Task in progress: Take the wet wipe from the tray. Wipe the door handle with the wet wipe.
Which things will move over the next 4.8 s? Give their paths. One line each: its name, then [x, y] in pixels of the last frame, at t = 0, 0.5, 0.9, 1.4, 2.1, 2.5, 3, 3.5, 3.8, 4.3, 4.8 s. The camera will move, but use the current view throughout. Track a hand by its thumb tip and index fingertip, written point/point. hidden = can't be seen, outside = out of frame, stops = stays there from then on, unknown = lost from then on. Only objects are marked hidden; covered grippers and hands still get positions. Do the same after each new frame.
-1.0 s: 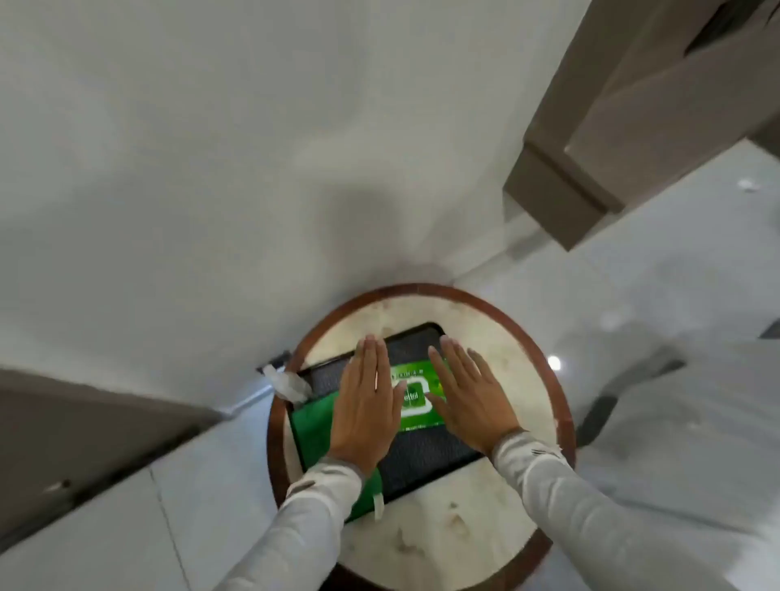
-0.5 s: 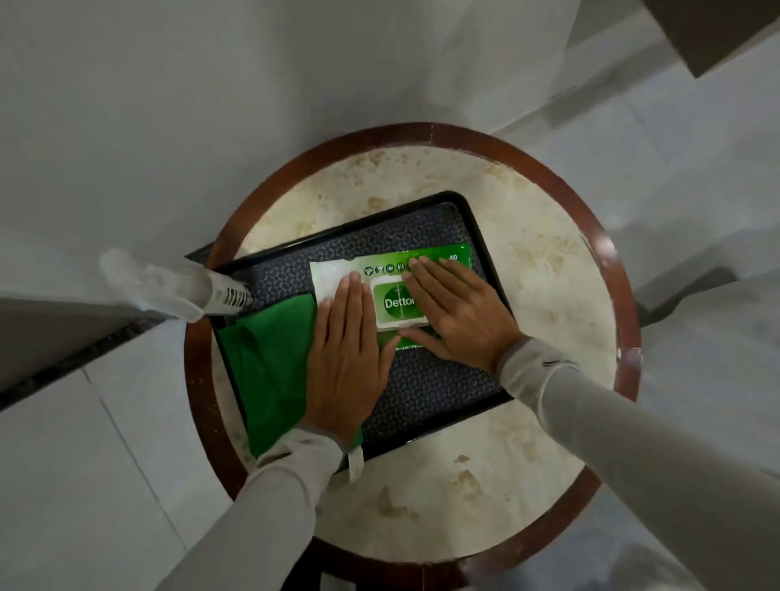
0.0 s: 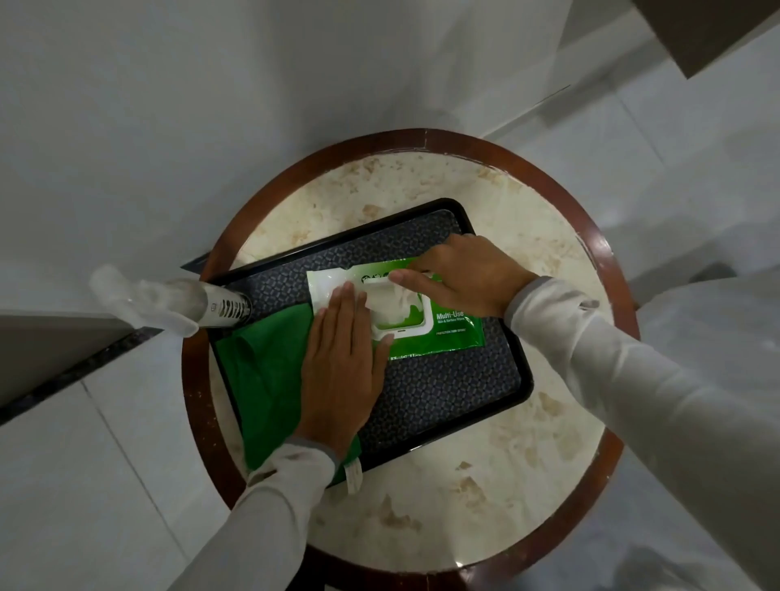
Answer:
white wet wipe: [386, 301] [400, 295] [361, 350] [254, 319] hidden hidden hidden hidden hidden hidden hidden
flip lid of green Dettol wipes pack: [396, 279] [398, 272] [400, 296] hidden hidden [154, 420] stops
left hand: [384, 332]/[353, 300] [393, 306]/[379, 308] [350, 369]/[329, 353] [169, 323]/[177, 288] unknown
right hand: [392, 270]/[414, 280] [389, 262]/[439, 284] [397, 313]/[402, 291] [344, 217]/[298, 263] unknown

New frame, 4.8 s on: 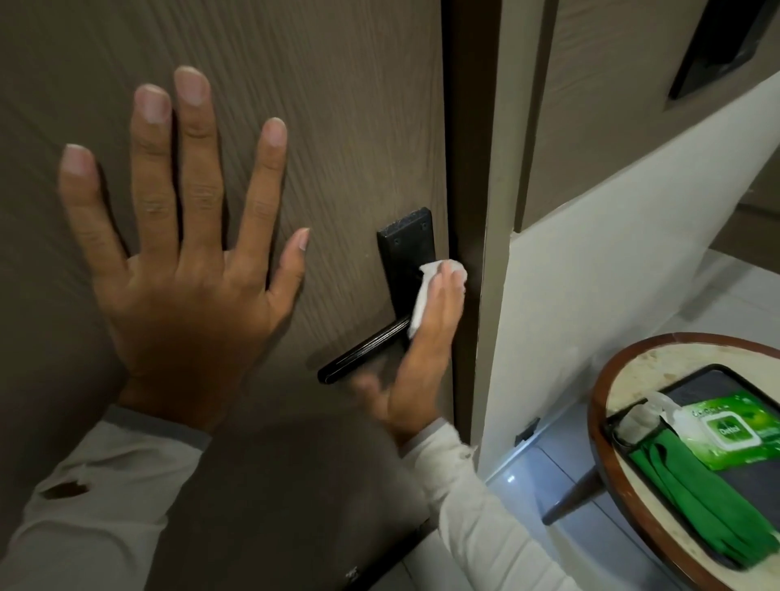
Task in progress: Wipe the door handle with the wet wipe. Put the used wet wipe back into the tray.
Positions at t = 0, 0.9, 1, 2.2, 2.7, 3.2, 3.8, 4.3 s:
white wet wipe: [429, 290] [429, 304] [412, 323] [353, 340] [405, 319] [312, 464] outside outside
left hand: [281, 214]/[234, 116] [284, 218]/[237, 118] [281, 220]/[234, 119] [283, 215]/[234, 119] [283, 215]/[232, 124] [277, 218]/[241, 128] outside outside/[764, 467]
right hand: [353, 359]/[429, 273] [333, 384]/[430, 306] [308, 401]/[414, 323] [310, 413]/[306, 352] [357, 361]/[404, 314] [269, 505]/[322, 414] outside outside

